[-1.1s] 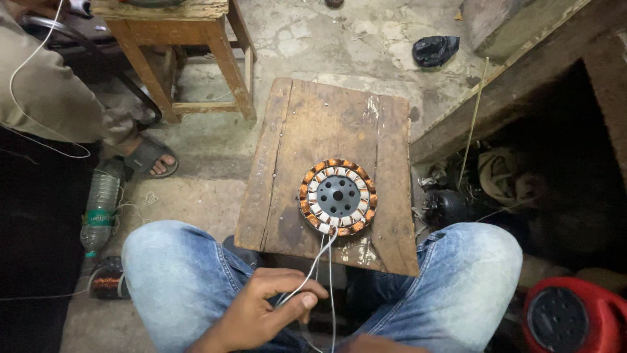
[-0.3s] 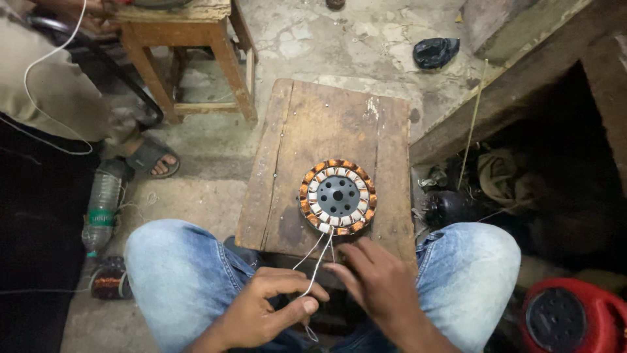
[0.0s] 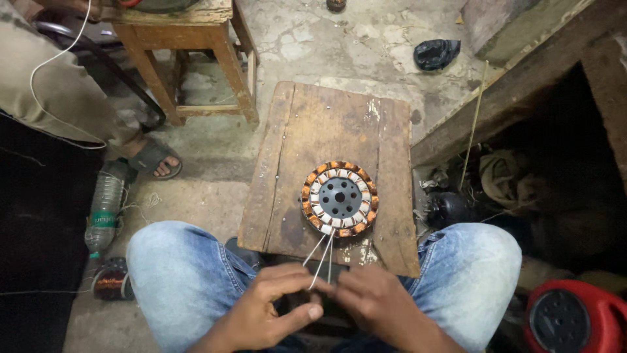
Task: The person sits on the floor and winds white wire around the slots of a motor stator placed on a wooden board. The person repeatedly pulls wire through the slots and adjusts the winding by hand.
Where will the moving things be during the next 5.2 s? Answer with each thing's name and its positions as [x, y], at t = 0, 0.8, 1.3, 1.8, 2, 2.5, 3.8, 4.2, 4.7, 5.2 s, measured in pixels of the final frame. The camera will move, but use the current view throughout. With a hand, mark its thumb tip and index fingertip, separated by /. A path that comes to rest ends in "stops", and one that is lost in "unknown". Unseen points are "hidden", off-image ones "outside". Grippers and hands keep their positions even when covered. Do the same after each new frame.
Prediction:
white wire: [315, 276] [329, 249] [333, 225] [332, 225] [333, 222] [317, 284] [318, 287] [310, 306] [339, 306] [341, 292]
left hand: [318, 308]/[323, 294] [327, 259]/[332, 248] [316, 232]/[321, 215] [311, 248]/[330, 227] [312, 248]/[332, 225] [309, 246]/[331, 223] [318, 242]/[330, 222] [324, 261]/[330, 244] [329, 316]/[316, 308] [304, 309]/[299, 300]
right hand: [343, 304]/[333, 290] [335, 262]/[332, 248] [337, 230]/[339, 222] [338, 225]/[341, 220] [341, 225]/[346, 219] [317, 315]/[320, 308] [333, 316]/[322, 326] outside/[312, 344] [382, 302]/[376, 307] [433, 281]/[426, 262]

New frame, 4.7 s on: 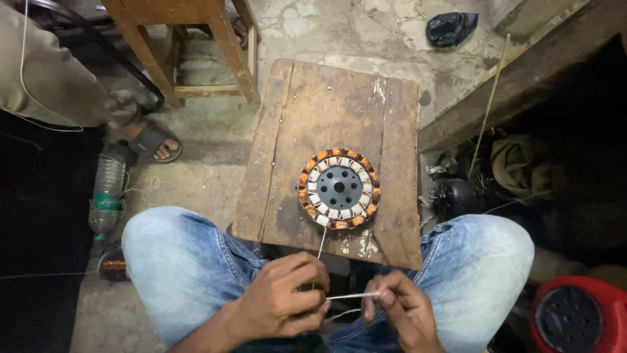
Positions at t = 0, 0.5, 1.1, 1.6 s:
white wire: [338, 297] [341, 282] [308, 281] [212, 250]
left hand: [327, 308]/[313, 300] [302, 300]/[297, 290] [257, 287]/[268, 285] [317, 303]/[317, 266]
right hand: [383, 292]/[377, 297] [437, 273]/[431, 253] [372, 289]/[369, 274] [348, 281]/[350, 270]

